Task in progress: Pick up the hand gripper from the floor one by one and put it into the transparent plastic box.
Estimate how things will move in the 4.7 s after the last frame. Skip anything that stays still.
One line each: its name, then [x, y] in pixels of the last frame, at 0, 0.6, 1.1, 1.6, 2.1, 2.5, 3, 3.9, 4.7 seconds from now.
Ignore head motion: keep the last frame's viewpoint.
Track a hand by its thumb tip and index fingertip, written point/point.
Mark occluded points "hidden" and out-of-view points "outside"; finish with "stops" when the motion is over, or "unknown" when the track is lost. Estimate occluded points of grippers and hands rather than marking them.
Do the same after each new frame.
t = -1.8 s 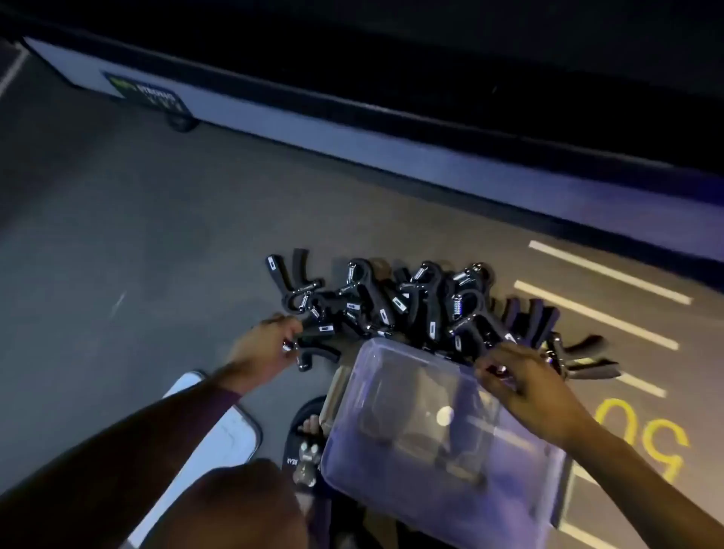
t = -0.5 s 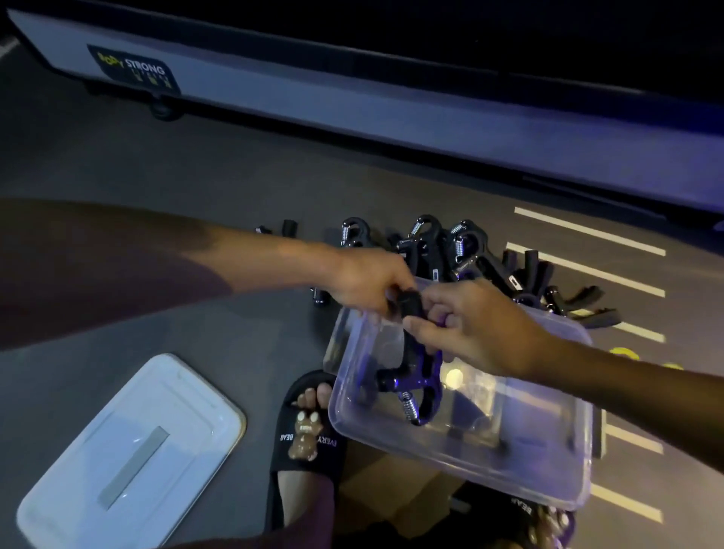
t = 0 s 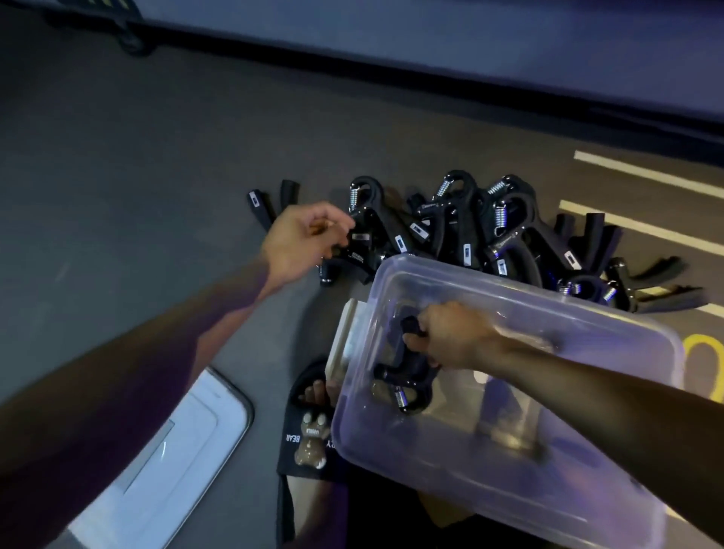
black hand gripper: [275, 207] [281, 217] [293, 218] [343, 300] [445, 407] [415, 375] [412, 373] stops
left hand: [338, 234]/[350, 232] [302, 262]/[303, 218] [301, 235]/[295, 195] [312, 377]/[345, 261] [356, 313]/[370, 290] [390, 284]/[402, 252] [393, 283]/[404, 251] [393, 283]/[406, 251] [340, 245]/[333, 224]
right hand: [404, 333]/[425, 338] [402, 366]/[388, 364] [413, 346]/[399, 341] [421, 261]/[395, 279] [455, 348]/[458, 343] [425, 327]/[445, 328] [423, 335]/[442, 338] [423, 344]/[436, 349] [420, 342]/[436, 360]

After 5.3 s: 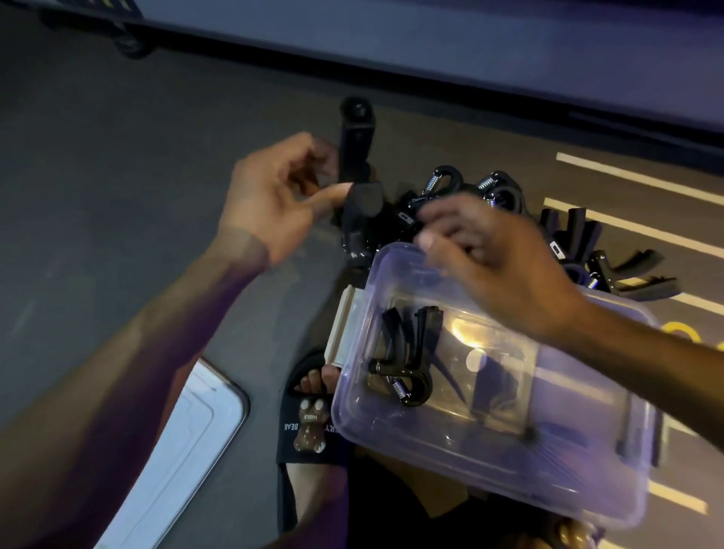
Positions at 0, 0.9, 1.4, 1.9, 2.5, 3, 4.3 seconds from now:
black hand gripper: [358, 175] [414, 359] [408, 357] [408, 358] [407, 359] [408, 357] [395, 391]
black hand gripper: [359, 195] [359, 195] [359, 195] [359, 195] [359, 195] [357, 180] [419, 364]
left hand: [356, 190]/[336, 169] [400, 272]/[403, 235] [398, 272]/[404, 237] [397, 270]/[405, 239] [385, 236]/[392, 236] [362, 225]/[378, 193] [405, 251]/[418, 226]
right hand: [425, 237]/[418, 218] [429, 322]/[452, 330] [421, 334]/[443, 338] [414, 340]/[432, 349] [415, 327]/[438, 353] [422, 323]/[443, 336] [437, 318]/[454, 307]

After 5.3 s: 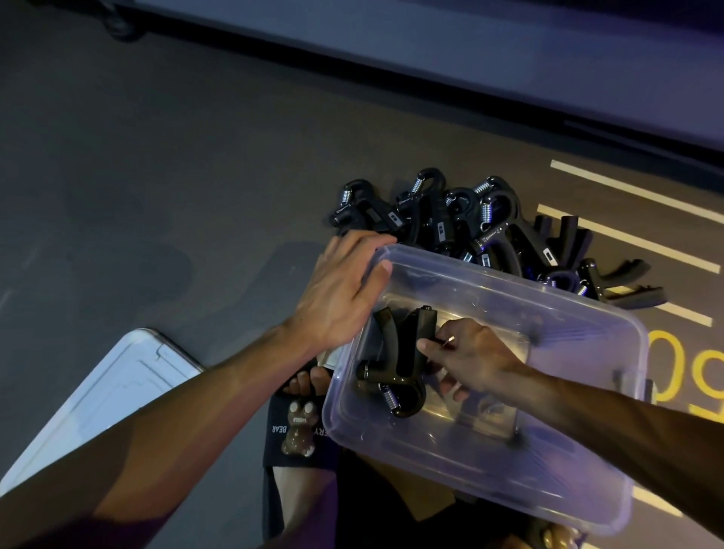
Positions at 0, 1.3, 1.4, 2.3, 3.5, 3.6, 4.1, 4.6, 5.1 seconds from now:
black hand gripper: [369, 212] [368, 211] [369, 211] [358, 172] [405, 368] stops
left hand: [383, 260]/[392, 240] [359, 252]/[374, 232] [356, 250]/[373, 232] [327, 150]/[329, 144] [401, 264]/[402, 238] [399, 265]/[401, 239] [399, 263]/[400, 240] [380, 236]/[402, 242] [411, 246]/[414, 226]
right hand: [419, 341]/[430, 354] [432, 330]/[439, 353] [430, 332]/[440, 357] [449, 267]/[450, 227] [432, 351]/[432, 361] [429, 350]/[433, 359] [425, 347]/[430, 336] [421, 346]/[424, 345] [426, 336]/[434, 340]

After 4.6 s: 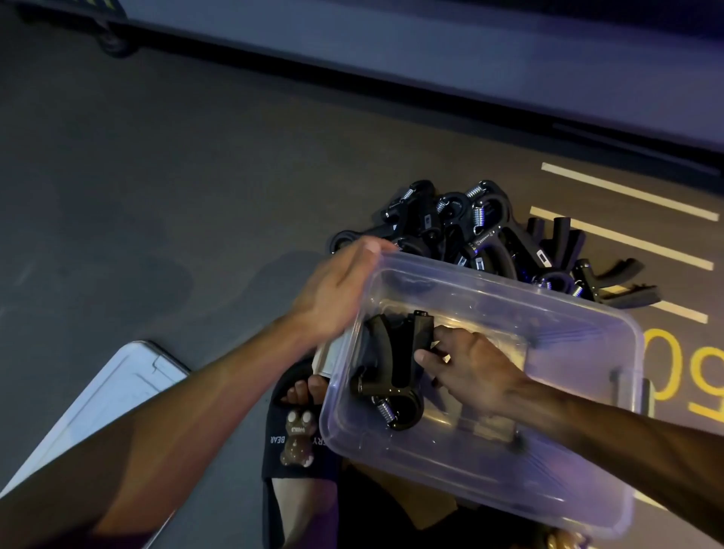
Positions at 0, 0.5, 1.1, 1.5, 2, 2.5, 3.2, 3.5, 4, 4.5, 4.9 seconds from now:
black hand gripper: hidden [392, 236] [394, 201] [456, 283] [435, 361] [395, 368] [390, 367] [391, 369] stops
black hand gripper: hidden hidden hidden hidden hidden [372, 241] [372, 241] [372, 241] [376, 246] [350, 208] [477, 346]
left hand: [372, 243]/[395, 248] [405, 252]/[407, 231] [380, 197]/[366, 183] [458, 363]/[455, 329] [365, 307]/[372, 259] [377, 300]/[373, 245] [372, 298]/[370, 248] [358, 260]/[371, 246] [375, 241]/[379, 221] [351, 203]/[347, 181] [467, 349]/[506, 326]
right hand: [417, 352]/[421, 350] [422, 341]/[430, 344] [459, 273]/[439, 283] [492, 244]/[480, 298] [486, 361]/[481, 351] [437, 353]/[431, 330] [413, 376]/[429, 330] [430, 364]/[443, 325] [465, 321]/[461, 307] [474, 330]/[469, 322] [552, 350]/[548, 314]

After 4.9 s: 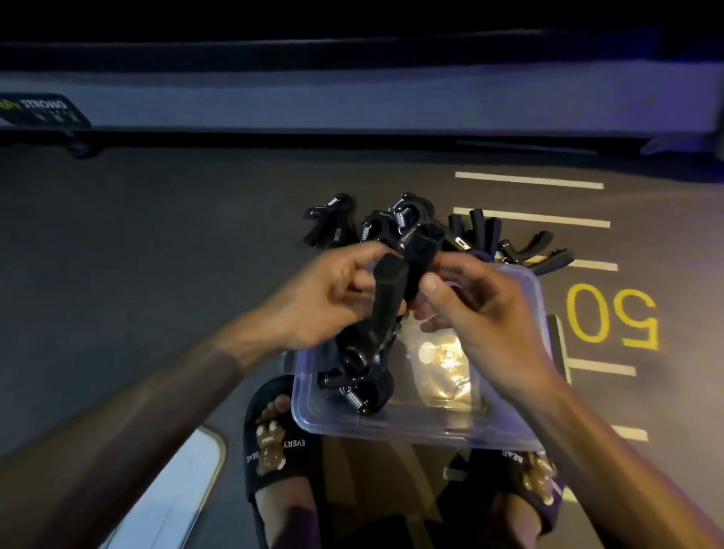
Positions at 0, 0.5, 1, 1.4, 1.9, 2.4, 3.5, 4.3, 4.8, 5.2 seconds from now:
black hand gripper: [385, 300] [437, 332] [430, 352] [424, 357] [421, 356] [407, 337] stops
black hand gripper: hidden hidden [380, 234] [380, 234] [380, 234] [392, 236] [402, 295] [359, 363] stops
left hand: [383, 308]/[403, 282] [349, 255]/[366, 237] [357, 276]/[366, 252] [354, 276]/[363, 252] [356, 277]/[364, 252] [405, 235]/[386, 236] [354, 306]/[345, 340] [333, 299]/[320, 254] [349, 318]/[318, 254] [348, 318]/[317, 255]
right hand: [423, 283]/[417, 260] [445, 318]/[450, 312] [431, 342]/[451, 343] [427, 345]/[436, 346] [433, 348]/[440, 343] [425, 303]/[429, 300] [415, 294]/[412, 282] [363, 350]/[380, 287] [368, 364]/[374, 307] [365, 364]/[376, 309]

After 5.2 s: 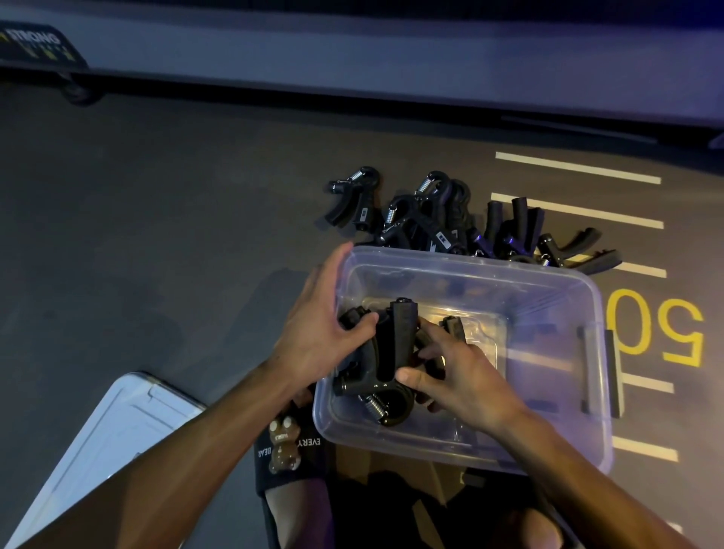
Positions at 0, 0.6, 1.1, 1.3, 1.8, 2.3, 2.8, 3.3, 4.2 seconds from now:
black hand gripper: [414, 225] [415, 221] [420, 223] [445, 202] [468, 264] [493, 296] [467, 372] [454, 362] [448, 373]
left hand: [378, 317]/[348, 242] [383, 270]/[370, 228] [376, 263]/[370, 229] [359, 246]/[361, 219] [433, 279]/[424, 250] [477, 323]/[461, 318] [391, 260]/[398, 255] [387, 270]/[393, 261] [386, 271]/[392, 263]
right hand: [399, 373]/[408, 307] [435, 245]/[454, 223] [435, 241]/[455, 227] [469, 198]/[489, 207] [532, 241]/[532, 263] [524, 289]/[530, 260] [465, 351]/[493, 344] [467, 346]/[478, 342] [459, 371]/[473, 350]

